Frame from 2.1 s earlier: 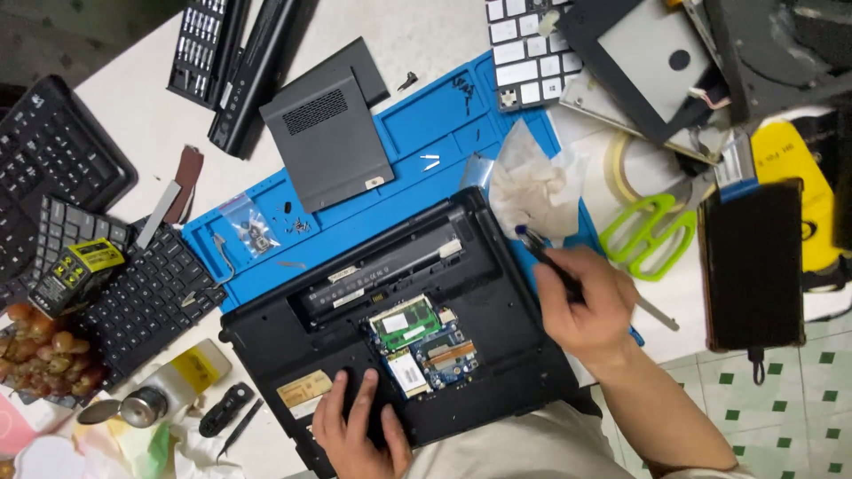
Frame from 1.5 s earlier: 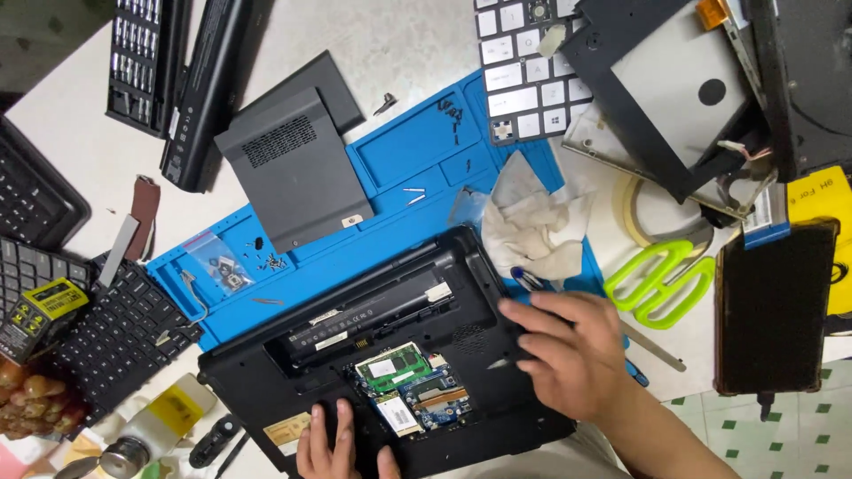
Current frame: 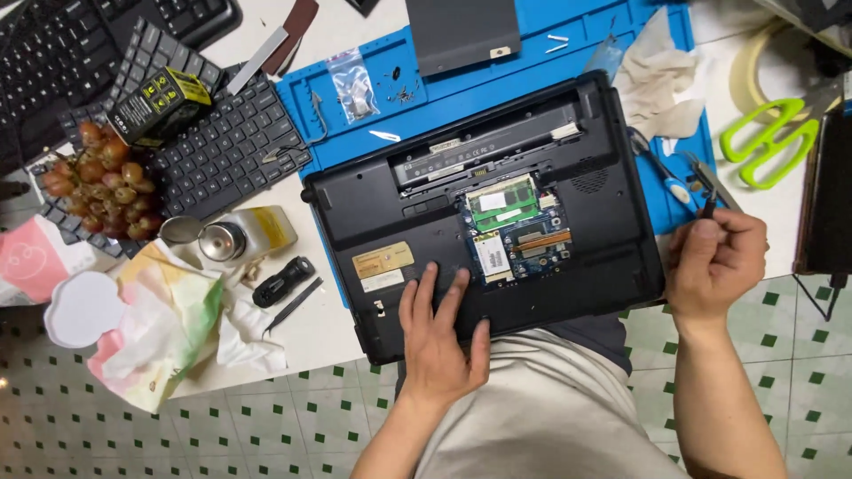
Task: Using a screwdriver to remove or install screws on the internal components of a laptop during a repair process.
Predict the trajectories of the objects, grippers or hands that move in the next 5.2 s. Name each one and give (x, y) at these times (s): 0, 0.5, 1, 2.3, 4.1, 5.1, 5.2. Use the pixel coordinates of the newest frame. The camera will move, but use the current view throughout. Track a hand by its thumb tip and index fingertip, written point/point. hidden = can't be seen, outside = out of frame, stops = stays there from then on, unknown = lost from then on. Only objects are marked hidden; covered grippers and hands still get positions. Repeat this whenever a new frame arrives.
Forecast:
black precision screwdriver: (708, 209) (698, 207) (692, 211) (698, 209) outside (663, 25) (648, 45)
left hand: (485, 324)/(463, 278) (474, 290)/(445, 241) (500, 322)/(472, 273) (498, 406)/(494, 359) unknown
right hand: (710, 224)/(713, 220) (701, 222)/(706, 217) (695, 225)/(698, 216) (704, 230)/(698, 223) (639, 9)/(649, 17) (658, 29)/(650, 16) (646, 54)/(639, 41)

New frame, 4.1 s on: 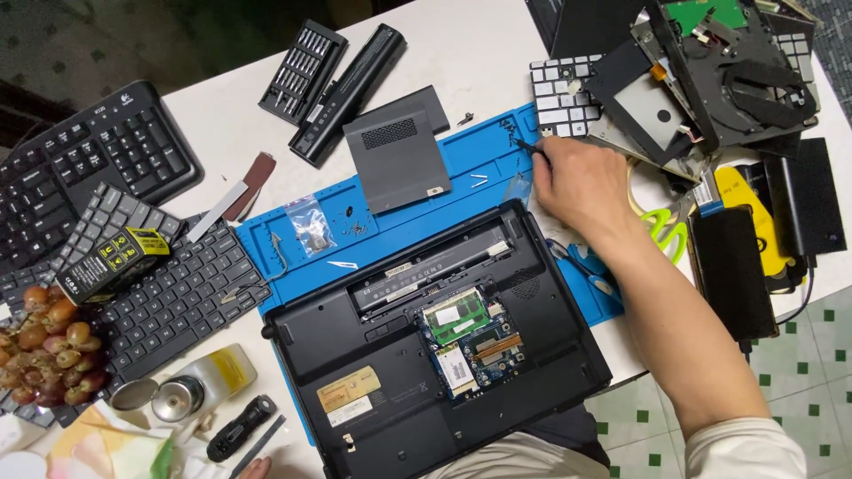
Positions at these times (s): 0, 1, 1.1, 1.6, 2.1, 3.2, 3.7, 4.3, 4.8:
black precision screwdriver: (535, 150) (557, 174) (549, 189) (550, 337) (593, 386) outside outside (621, 474) (624, 467)
right hand: (538, 159)/(546, 163) (553, 178)/(546, 166) (549, 196)/(542, 185) (551, 344)/(538, 329) (593, 385)/(575, 369) outside outside outside/(629, 467) (640, 475)/(630, 460)

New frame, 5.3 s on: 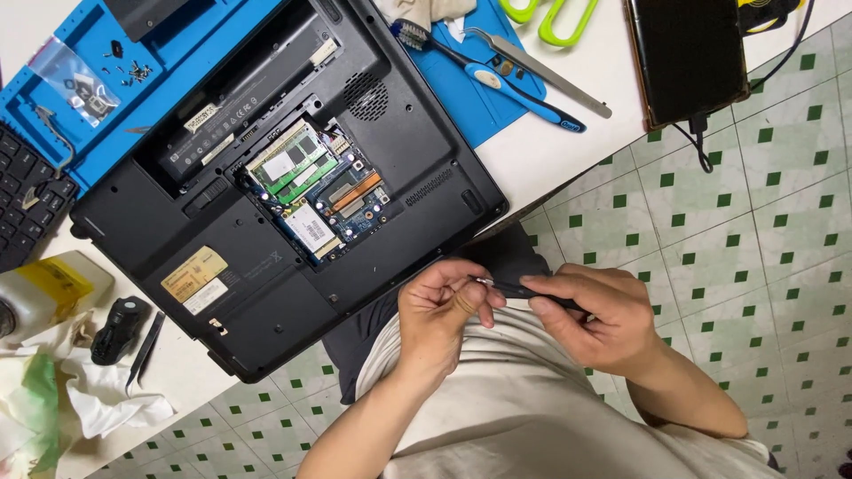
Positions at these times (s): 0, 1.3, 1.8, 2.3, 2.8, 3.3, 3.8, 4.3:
black precision screwdriver: (522, 291) (533, 220) (525, 220) (521, 219) (518, 217) (508, 216) hidden hidden
left hand: (482, 285)/(480, 270) (489, 268)/(499, 248) (475, 267)/(493, 251) (474, 268)/(492, 253) (470, 272)/(488, 257) (468, 273)/(488, 260) (480, 276)/(497, 260) (498, 247)/(491, 211)
right hand: (535, 293)/(524, 281) (555, 234)/(568, 229) (548, 229)/(579, 242) (539, 230)/(575, 243) (538, 227)/(577, 246) (533, 215)/(570, 249) (560, 216)/(563, 229) (536, 210)/(545, 216)

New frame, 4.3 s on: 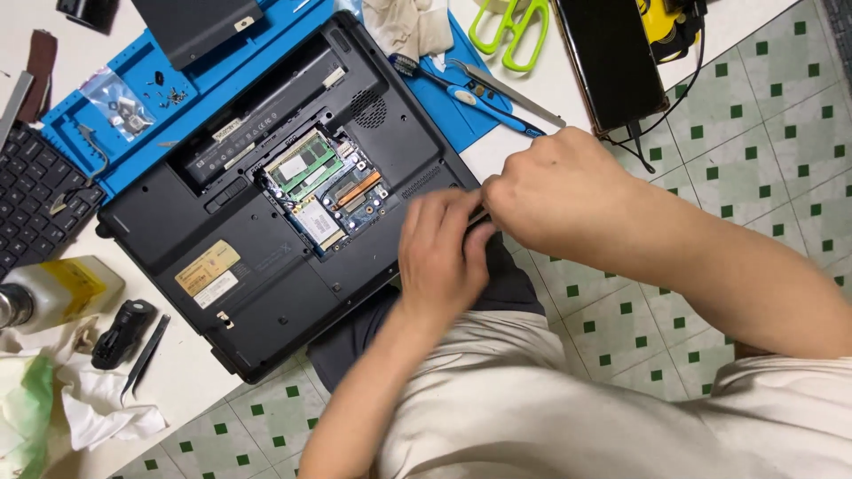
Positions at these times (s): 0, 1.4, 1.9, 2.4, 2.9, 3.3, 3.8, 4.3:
left hand: (487, 221)/(480, 194) (319, 366)/(323, 363) (168, 393)/(150, 393) (179, 372)/(162, 371) (179, 369)/(169, 363) (182, 370)/(172, 362) (187, 368)/(178, 361) (187, 368)/(183, 361)
right hand: (516, 199)/(524, 204) (548, 180)/(545, 210) (520, 201)/(539, 208) (543, 191)/(528, 198) (557, 184)/(531, 216) (557, 177)/(541, 219) (563, 179)/(538, 210) (541, 188)/(524, 198)

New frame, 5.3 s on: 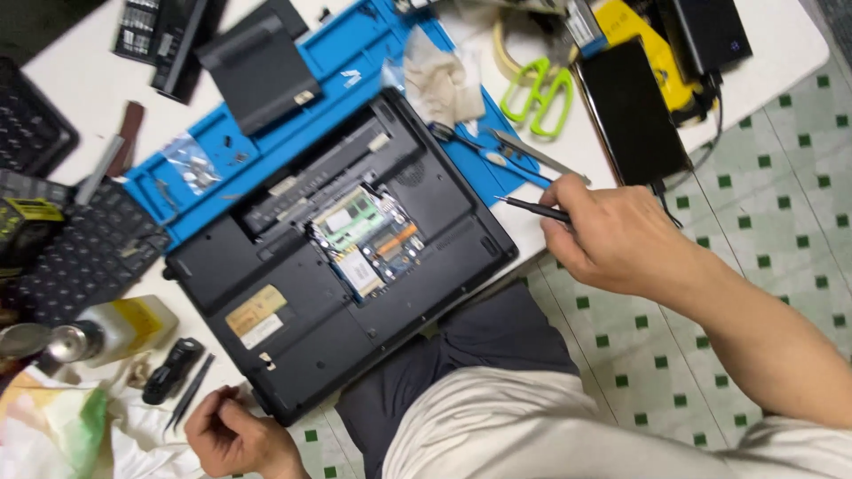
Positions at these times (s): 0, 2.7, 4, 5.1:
black precision screwdriver: (537, 209) (376, 40) (412, 295) (425, 315)
left hand: (219, 407)/(220, 396) (209, 364)/(194, 360) (376, 291)/(378, 279) (399, 298)/(406, 296)
right hand: (550, 221)/(558, 202) (372, 42)/(377, 38) (437, 308)/(427, 291) (448, 327)/(442, 317)

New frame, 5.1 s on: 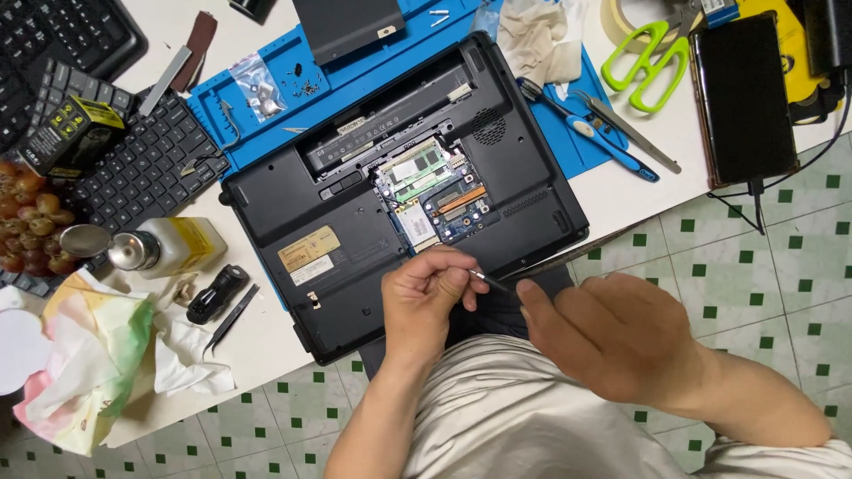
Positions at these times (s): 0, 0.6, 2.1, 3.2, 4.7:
black precision screwdriver: (503, 287) (548, 334) (562, 286) (544, 281) (560, 272)
left hand: (466, 266)/(473, 265) (503, 313)/(508, 319) (530, 277)/(540, 269) (530, 280)/(540, 269) (352, 381)/(344, 374)
right hand: (526, 304)/(523, 293) (548, 341)/(550, 321) (577, 297)/(575, 291) (585, 283)/(586, 314) (554, 279)/(548, 266)

